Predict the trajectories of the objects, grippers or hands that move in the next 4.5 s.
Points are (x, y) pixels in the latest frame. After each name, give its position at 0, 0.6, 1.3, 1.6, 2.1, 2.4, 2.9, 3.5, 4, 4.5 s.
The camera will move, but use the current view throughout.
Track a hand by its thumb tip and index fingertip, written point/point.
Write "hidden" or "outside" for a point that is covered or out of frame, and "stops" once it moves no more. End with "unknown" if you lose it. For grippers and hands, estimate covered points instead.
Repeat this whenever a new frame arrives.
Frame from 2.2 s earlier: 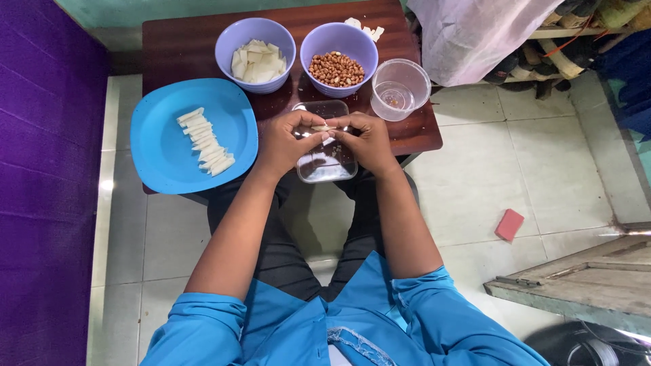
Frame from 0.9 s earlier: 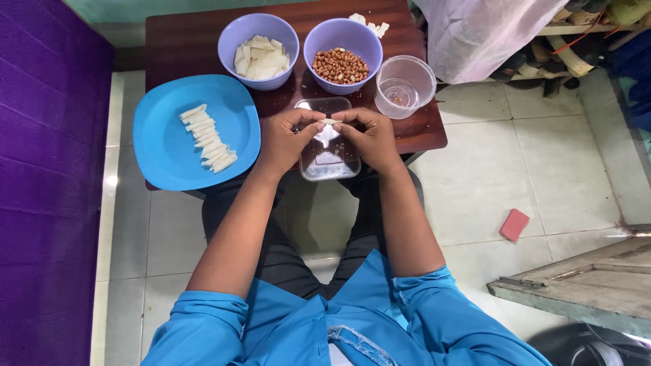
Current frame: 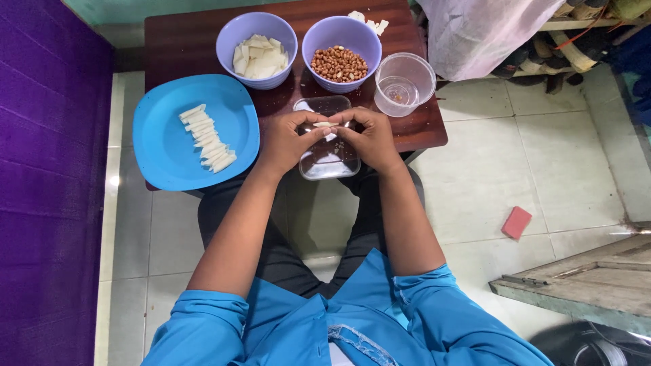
left hand: (327, 134)/(326, 121) (325, 131)/(325, 120) (325, 134)/(326, 121) (326, 133)/(326, 121) (328, 133)/(327, 122) (329, 131)/(327, 118) (328, 132)/(326, 124) (312, 121)/(316, 114) (321, 128)/(321, 121) (329, 133)/(327, 121)

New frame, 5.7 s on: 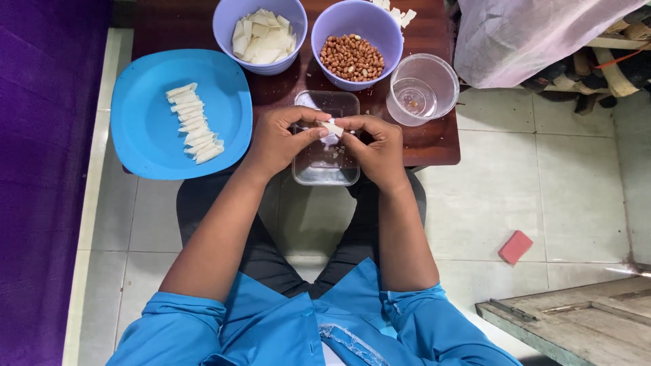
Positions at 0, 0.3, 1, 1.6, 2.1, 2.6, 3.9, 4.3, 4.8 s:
small rolled white pastry wrapper: (332, 127) (333, 130) (331, 133) (330, 133) (332, 137) (327, 132) (331, 131) (358, 114) (254, 140)
left hand: (328, 134)/(328, 119) (327, 134)/(327, 124) (326, 138)/(328, 129) (324, 138)/(327, 126) (327, 137)/(327, 131) (329, 142)/(328, 130) (327, 135)/(327, 128) (321, 151)/(326, 145) (188, 176)/(186, 174)
right hand: (336, 137)/(335, 124) (335, 136)/(334, 126) (333, 137)/(335, 130) (332, 136)/(334, 133) (330, 139)/(334, 135) (333, 138)/(337, 132) (333, 138)/(338, 132) (352, 125)/(359, 121) (226, 148)/(225, 138)

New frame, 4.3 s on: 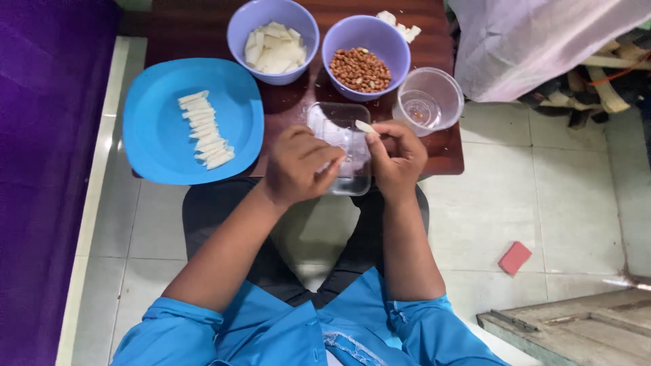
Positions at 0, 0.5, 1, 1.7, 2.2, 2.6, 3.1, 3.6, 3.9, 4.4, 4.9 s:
small rolled white pastry wrapper: (366, 127) (263, 147) (225, 150) (229, 148) (218, 143) stops
left hand: (340, 157)/(345, 152) (210, 176)/(209, 174) (182, 152)/(182, 144) (196, 153)/(191, 143) (288, 160)/(287, 151) (276, 136)/(278, 126) (349, 55)/(351, 40) (350, 65)/(355, 48) (350, 64)/(354, 51) (350, 60)/(351, 56) (354, 60)/(354, 56)
right hand: (367, 136)/(374, 132) (248, 151)/(248, 142) (199, 147)/(198, 144) (200, 148)/(204, 141) (324, 166)/(325, 154) (352, 142)/(350, 124) (375, 61)/(378, 40) (365, 77)/(371, 52) (363, 67)/(371, 47) (366, 65)/(370, 59) (366, 59)/(370, 56)

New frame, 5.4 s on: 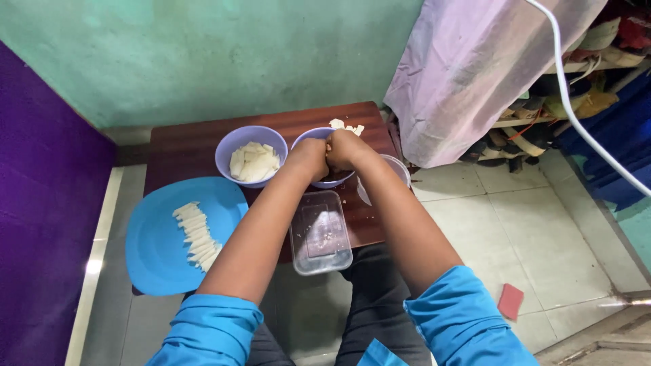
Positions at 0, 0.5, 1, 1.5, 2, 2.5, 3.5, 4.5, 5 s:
flat white pastry wrapper square: hidden hidden hidden hidden hidden hidden (260, 156) (303, 214) (304, 215)
left hand: (321, 165)/(323, 160) (325, 168)/(322, 154) (321, 166)/(323, 161) (314, 165)/(314, 160) (309, 159)/(318, 151) (270, 150)/(272, 143) (271, 168)/(270, 149) (300, 225)/(298, 205) (299, 224)/(300, 209)
right hand: (330, 157)/(331, 157) (335, 160)/(334, 153) (339, 169)/(334, 162) (335, 166)/(331, 159) (331, 162)/(327, 154) (301, 149)/(295, 143) (279, 160)/(273, 152) (315, 218)/(317, 205) (316, 219)/(315, 203)

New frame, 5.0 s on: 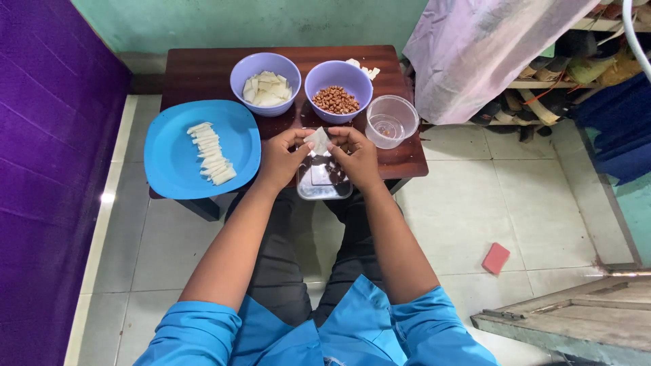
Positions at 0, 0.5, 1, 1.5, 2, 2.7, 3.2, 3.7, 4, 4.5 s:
flat white pastry wrapper square: (318, 140) (324, 146) (323, 150) (326, 151) (324, 149) (323, 152) (322, 151) (322, 146) stops
left hand: (313, 148)/(315, 134) (314, 152)/(317, 143) (317, 153)/(318, 146) (320, 154)/(320, 146) (321, 155)/(320, 148) (319, 155)/(319, 149) (313, 148)/(316, 147) (315, 154)/(318, 143) stops
right hand: (329, 147)/(330, 131) (328, 148)/(330, 132) (329, 147)/(331, 142) (331, 147)/(332, 142) (331, 149)/(332, 144) (330, 151)/(330, 148) (332, 152)/(330, 144) (334, 149)/(335, 134) stops

